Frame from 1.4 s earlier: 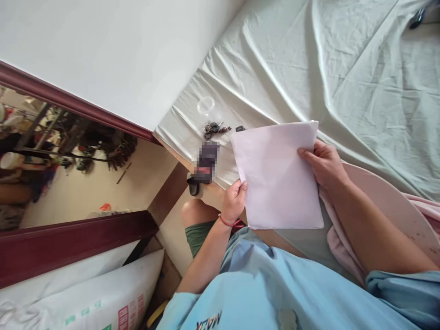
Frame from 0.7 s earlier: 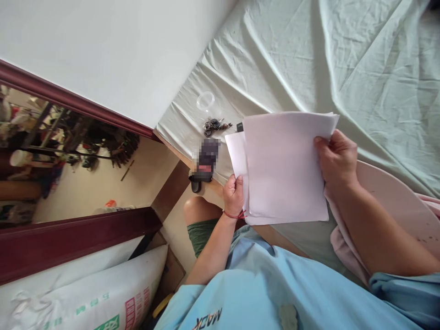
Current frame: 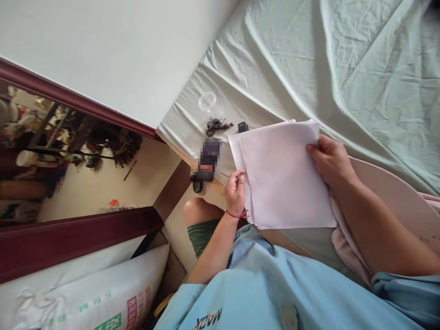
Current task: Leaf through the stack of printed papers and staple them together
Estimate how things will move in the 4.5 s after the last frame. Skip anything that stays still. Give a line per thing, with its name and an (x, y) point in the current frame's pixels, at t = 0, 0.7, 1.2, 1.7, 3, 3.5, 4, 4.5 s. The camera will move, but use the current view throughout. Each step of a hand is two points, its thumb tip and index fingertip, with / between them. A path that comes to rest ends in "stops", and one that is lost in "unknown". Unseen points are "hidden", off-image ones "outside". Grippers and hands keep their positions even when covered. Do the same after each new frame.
left hand: (241, 175)/(243, 172) (243, 176)/(244, 176) (243, 175)/(240, 174) (238, 175)/(242, 173) (240, 176)/(244, 186) (240, 177)/(243, 186) stops
right hand: (306, 148)/(303, 147) (303, 149)/(301, 144) (306, 148)/(307, 147) (304, 148)/(303, 147) (304, 147)/(304, 147) (304, 147)/(303, 146) (310, 141)/(310, 140) (305, 144)/(306, 145)

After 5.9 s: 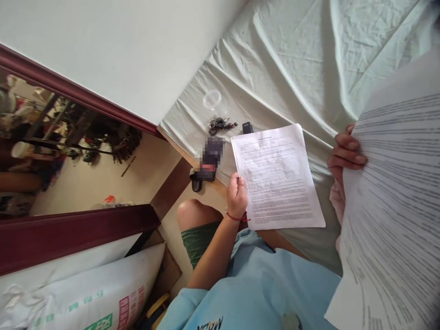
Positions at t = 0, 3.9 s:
blank white top sheet: (397, 202) (292, 180)
right hand: (358, 133)/(341, 134) (312, 149)/(310, 144)

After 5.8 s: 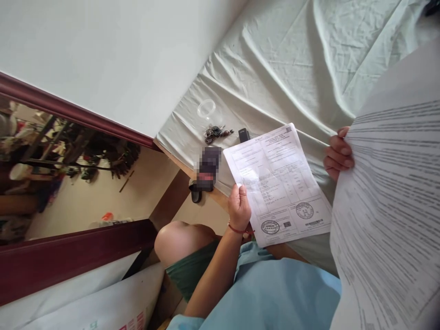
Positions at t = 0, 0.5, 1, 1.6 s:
left hand: (244, 186)/(245, 197) (243, 187)/(238, 173) (247, 190)/(245, 178) (239, 187)/(241, 180)

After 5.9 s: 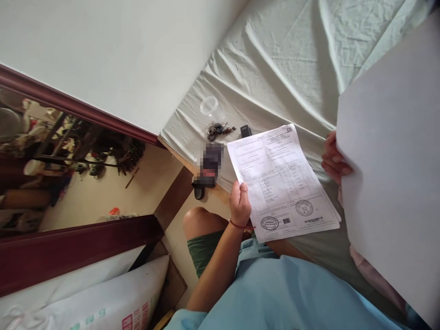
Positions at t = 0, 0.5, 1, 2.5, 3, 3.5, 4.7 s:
blank white top sheet: hidden hidden (359, 187) (333, 174) (291, 173) (288, 181) (281, 180)

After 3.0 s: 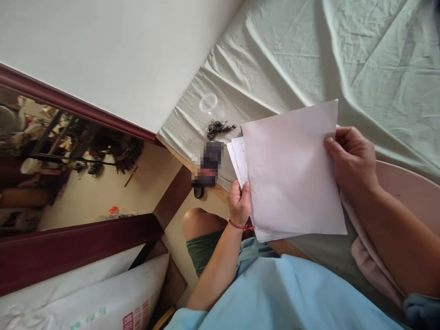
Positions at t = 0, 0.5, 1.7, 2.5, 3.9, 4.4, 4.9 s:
blank white top sheet: (294, 172) (291, 181) (283, 180) (283, 177) hidden (336, 171) (292, 177)
right hand: (325, 140)/(327, 139) (313, 148)/(314, 148) (310, 152)/(315, 135) (312, 153)/(309, 146) unknown

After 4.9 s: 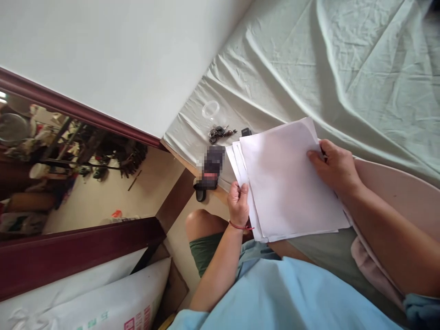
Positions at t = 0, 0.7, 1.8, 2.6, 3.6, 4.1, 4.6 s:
blank white top sheet: (291, 179) (289, 178) (286, 178) (282, 186) (294, 172) hidden hidden
right hand: (310, 154)/(316, 156) (309, 154)/(311, 157) (312, 150)/(312, 151) (308, 154)/(311, 142) (323, 142)/(323, 144) unknown

